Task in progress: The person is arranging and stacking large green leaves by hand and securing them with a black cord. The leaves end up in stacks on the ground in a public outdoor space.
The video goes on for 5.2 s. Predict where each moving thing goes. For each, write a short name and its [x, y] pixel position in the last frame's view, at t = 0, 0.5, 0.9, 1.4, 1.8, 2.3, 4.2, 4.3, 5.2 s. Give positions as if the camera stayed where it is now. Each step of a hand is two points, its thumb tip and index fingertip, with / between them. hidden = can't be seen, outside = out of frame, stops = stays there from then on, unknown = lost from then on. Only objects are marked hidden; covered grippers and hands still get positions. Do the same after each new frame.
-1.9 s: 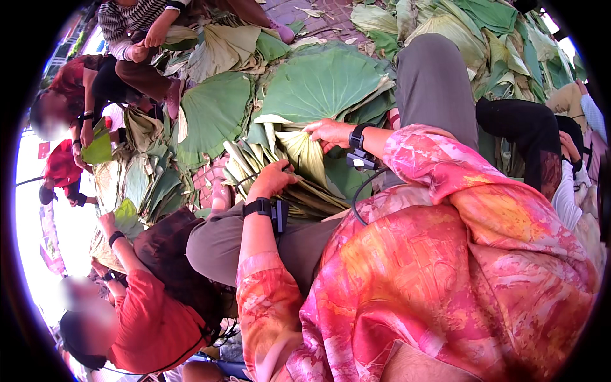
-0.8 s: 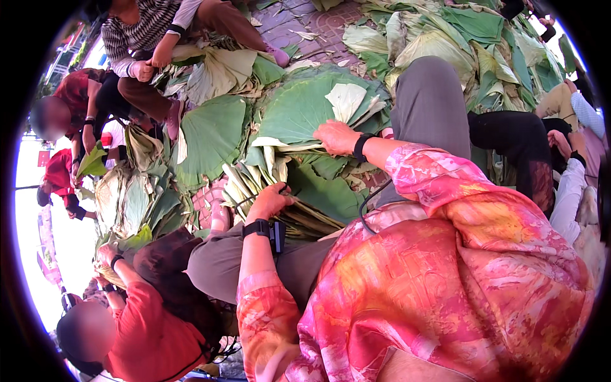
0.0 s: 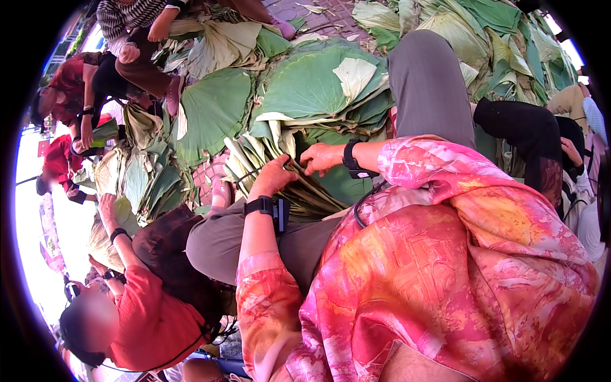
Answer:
green lotus leaf: [334, 180] [316, 166] [316, 144] outside [329, 74] [327, 79] hidden hidden hidden
green lotus leaf: hidden hidden hidden [334, 177] [334, 177] [335, 183] [324, 80] stops
green lotus leaf: hidden hidden hidden hidden hidden hidden [329, 170] [329, 170] [313, 166]
right hand: [308, 174]/[305, 168] [311, 162]/[312, 159] [302, 110]/[301, 109] [323, 22]/[317, 10] [333, 114]/[324, 112] [307, 175]/[300, 164] [312, 142]/[303, 134] [311, 151]/[301, 142] [308, 150]/[303, 146]

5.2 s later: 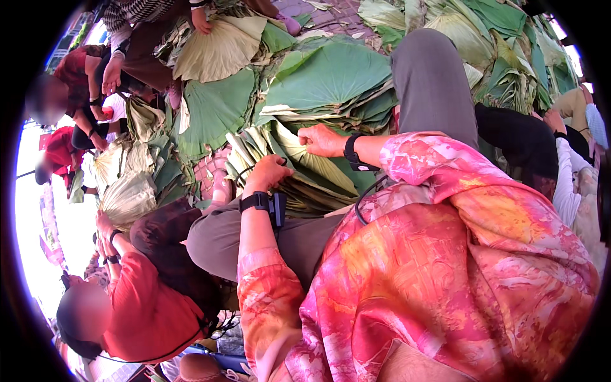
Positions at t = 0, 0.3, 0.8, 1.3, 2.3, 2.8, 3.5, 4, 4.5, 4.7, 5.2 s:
bundle of folded lotus leaves: [288, 181] [288, 183] [292, 182] [287, 180] [288, 180] [289, 182] [283, 180] [283, 174] [285, 170] [290, 153] [295, 155]
black cord: [245, 171] [245, 170] [244, 170] [243, 171] [243, 171] [243, 173] [238, 174] [250, 160] [243, 157] [224, 143] [256, 140]
green lotus leaf: [315, 162] [310, 134] [293, 32] [334, 72] [334, 72] [334, 72] hidden hidden hidden hidden hidden
green lotus leaf: hidden hidden hidden hidden [314, 163] [265, 55] [333, 66] stops
left hand: [291, 172]/[284, 165] [290, 171]/[283, 166] [290, 172]/[282, 167] [283, 166]/[281, 163] [284, 175]/[285, 163] [283, 175]/[285, 165] [272, 163]/[277, 164] [252, 169]/[241, 169] [263, 176]/[262, 178] [244, 159]/[246, 162] [280, 142]/[281, 147]
right hand: [311, 146]/[305, 142] [308, 116]/[303, 113] outside [311, 136]/[296, 118] [314, 146]/[300, 142] [298, 37]/[272, 30] [308, 188]/[291, 169] [302, 173]/[294, 163] [294, 171]/[284, 159] [283, 134]/[275, 126] [302, 134]/[295, 115]

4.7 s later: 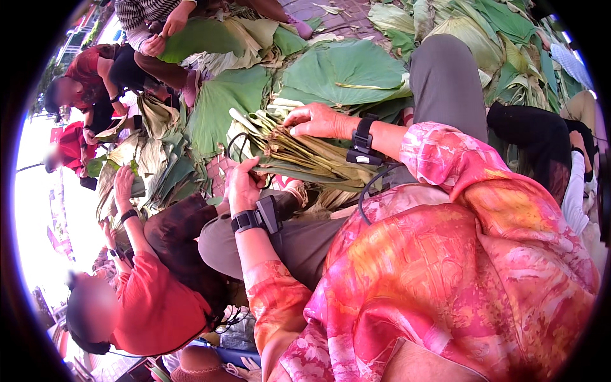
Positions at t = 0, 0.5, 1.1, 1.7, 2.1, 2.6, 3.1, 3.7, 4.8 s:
bundle of folded lotus leaves: [301, 153] [306, 155] [308, 158] [306, 162] [308, 161] [309, 162] [307, 169] [307, 178] [305, 177]
black cord: [237, 141] [268, 139] [257, 141] [258, 154] [257, 156] [261, 153] [271, 147] [269, 155] [274, 152]
green lotus leaf: hidden hidden [303, 121] [307, 102] [270, 12] [341, 73] [341, 73] [341, 73] hidden
lotus leaf with pale folded corner: hidden hidden hidden hidden hidden hidden [320, 160] [310, 107] [328, 77]
left hand: [256, 157]/[258, 160] [291, 142]/[292, 147] [286, 150]/[287, 149] [282, 159]/[282, 160] [281, 161]/[281, 162] [283, 158]/[282, 160] [289, 152]/[291, 152] [290, 159]/[292, 161] [295, 160]/[296, 160]
right hand: [294, 134]/[286, 126] [312, 134]/[306, 116] [299, 136]/[293, 129] [312, 72]/[303, 68] [329, 22]/[311, 15] [312, 140]/[311, 132] [313, 155]/[304, 152] [313, 74]/[305, 70] [303, 164]/[307, 159]

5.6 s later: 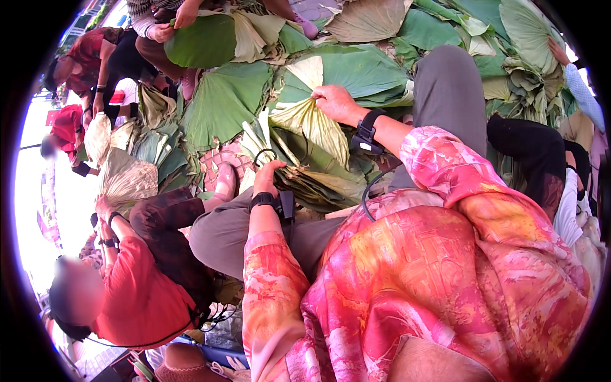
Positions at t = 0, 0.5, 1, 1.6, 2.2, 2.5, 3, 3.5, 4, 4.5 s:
green lotus leaf: [313, 127] [295, 21] [331, 81] [331, 81] [331, 81] [331, 81] hidden hidden hidden hidden
pale green lotus leaf: hidden hidden hidden [303, 147] [313, 91] outside [354, 49] [336, 80] stops
right hand: [320, 100]/[312, 98] [331, 30]/[323, 23] [311, 159]/[309, 149] [322, 151]/[321, 155] [306, 84]/[301, 76] outside [343, 98]/[339, 98] [313, 153]/[308, 142] [311, 169]/[307, 163] [310, 160]/[303, 156]

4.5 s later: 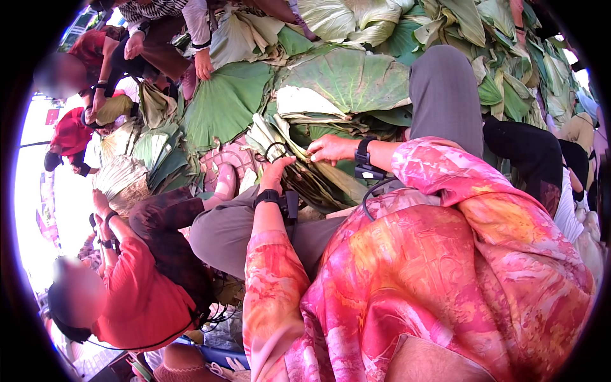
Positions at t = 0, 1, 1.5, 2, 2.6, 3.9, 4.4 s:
bundle of folded lotus leaves: [299, 177] [299, 183] [300, 176] [304, 167] [308, 167] [305, 158] [302, 162]
black cord: [276, 150] [268, 154] [269, 144] [279, 145] [282, 134] [258, 132] [266, 156]
green lotus leaf: [325, 170] [286, 15] [355, 68] stops
left hand: [293, 159]/[294, 160] [283, 163]/[285, 163] [288, 156]/[290, 155] [296, 154]/[298, 155] [289, 145]/[292, 152] [272, 152]/[277, 150] [287, 159]/[288, 158]
right hand: [312, 160]/[305, 156] [336, 21]/[326, 8] [311, 171]/[302, 148] [313, 171]/[307, 156] [301, 178]/[304, 130] [292, 149]/[290, 123] [307, 159]/[304, 120]

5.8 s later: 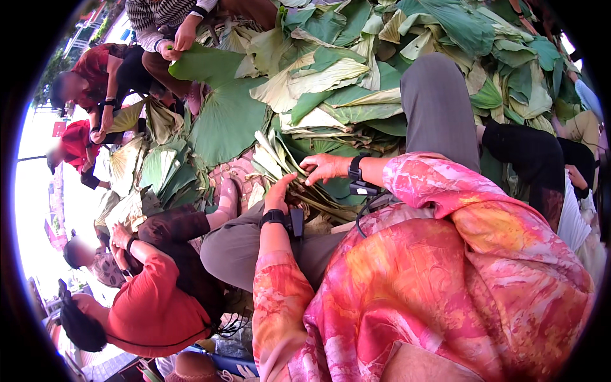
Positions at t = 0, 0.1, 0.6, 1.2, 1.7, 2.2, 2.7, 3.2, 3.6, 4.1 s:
green lotus leaf: hidden hidden [325, 180] [313, 164] [275, 62] [327, 51] [338, 94] stops
folded yellow-green lotus leaf: hidden hidden hidden hidden hidden hidden hidden [309, 164] [309, 177] [311, 178]
right hand: [307, 184]/[300, 168] [307, 182]/[303, 166] [310, 177]/[304, 167] [312, 154]/[306, 151] [323, 35]/[317, 24] [331, 96]/[319, 93] [315, 184]/[306, 167] [313, 168]/[310, 167] [313, 177]/[311, 176] [314, 176]/[314, 175]

